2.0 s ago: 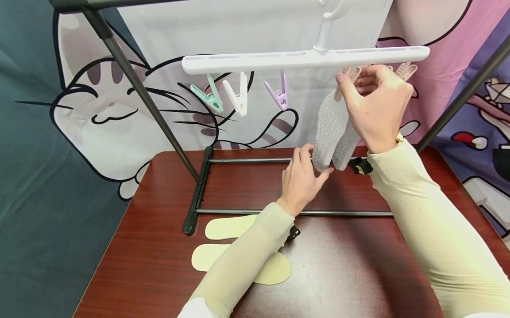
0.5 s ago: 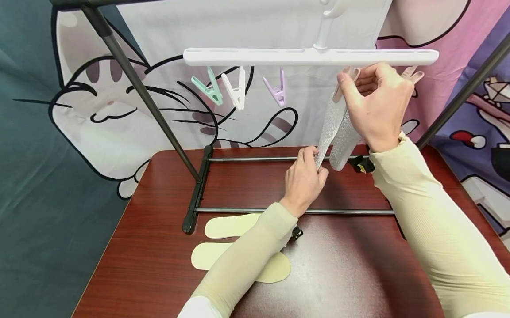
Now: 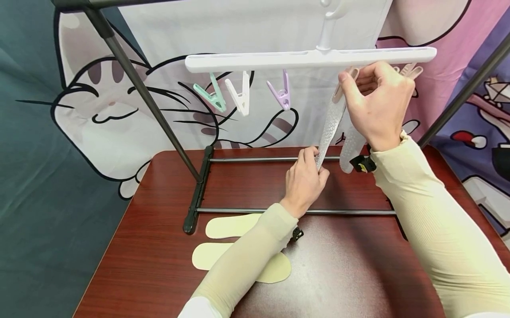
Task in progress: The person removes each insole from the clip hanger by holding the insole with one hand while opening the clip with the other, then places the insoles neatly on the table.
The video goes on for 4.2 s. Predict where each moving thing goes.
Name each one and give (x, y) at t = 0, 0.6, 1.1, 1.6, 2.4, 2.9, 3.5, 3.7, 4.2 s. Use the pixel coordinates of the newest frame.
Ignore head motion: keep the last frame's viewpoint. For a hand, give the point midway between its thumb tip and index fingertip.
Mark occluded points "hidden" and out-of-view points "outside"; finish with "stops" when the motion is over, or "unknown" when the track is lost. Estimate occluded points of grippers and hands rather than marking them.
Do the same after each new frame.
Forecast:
gray and black insole: (329, 129) (329, 131) (327, 133) (325, 138) (319, 148) (321, 159) (332, 172) (338, 178) (344, 199)
left hand: (319, 161) (318, 163) (315, 164) (313, 168) (309, 176) (305, 181) (312, 191) (316, 194) (326, 203)

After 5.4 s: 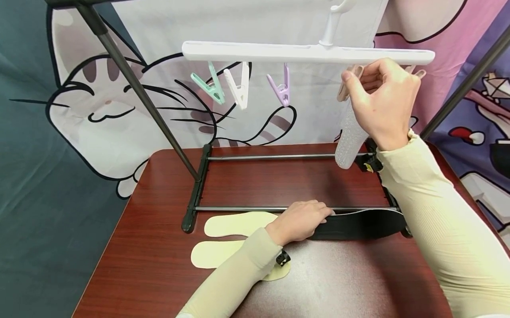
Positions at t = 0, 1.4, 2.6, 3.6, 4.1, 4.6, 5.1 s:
gray and black insole: (355, 224) (346, 229) stops
white clip hanger: (309, 54) (305, 53) (323, 53) (325, 52) (328, 52) (324, 51) (324, 52)
left hand: (329, 219) (323, 220) (324, 210) (319, 180) (322, 167) (333, 158) (342, 157)
right hand: (354, 72) (352, 74) (362, 68) (391, 64) (409, 60) (400, 64) (396, 62)

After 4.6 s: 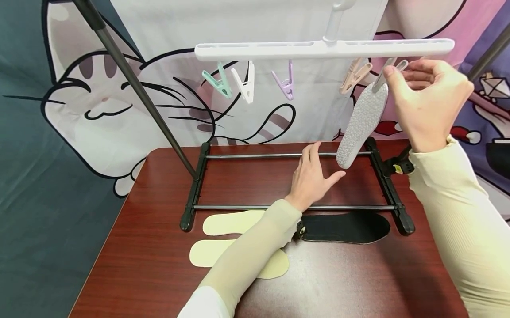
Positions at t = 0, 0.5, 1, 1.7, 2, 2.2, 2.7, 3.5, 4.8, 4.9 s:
gray and black insole: (363, 123) (363, 123) (360, 124) (362, 125) (363, 126) (363, 126) (362, 126) (361, 129) (353, 144) (351, 145)
left hand: (333, 157) (342, 155) (345, 156) (347, 158) (347, 161) (345, 161) (341, 163) (340, 165) (332, 176) (330, 177)

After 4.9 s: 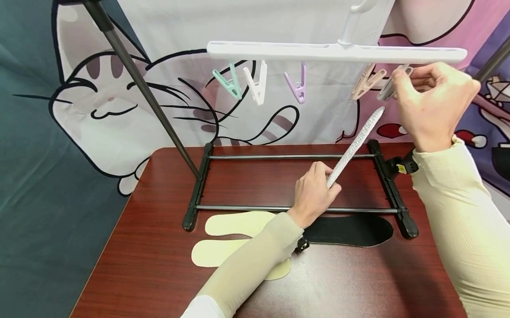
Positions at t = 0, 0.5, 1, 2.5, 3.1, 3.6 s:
gray and black insole: (355, 148) (349, 154) (347, 165) (354, 238) (359, 255) (360, 264)
left hand: (333, 179) (329, 185) (325, 192) (333, 232) (334, 249) (332, 254)
right hand: (408, 70) (406, 72) (407, 68) (408, 65) (402, 71) (394, 76)

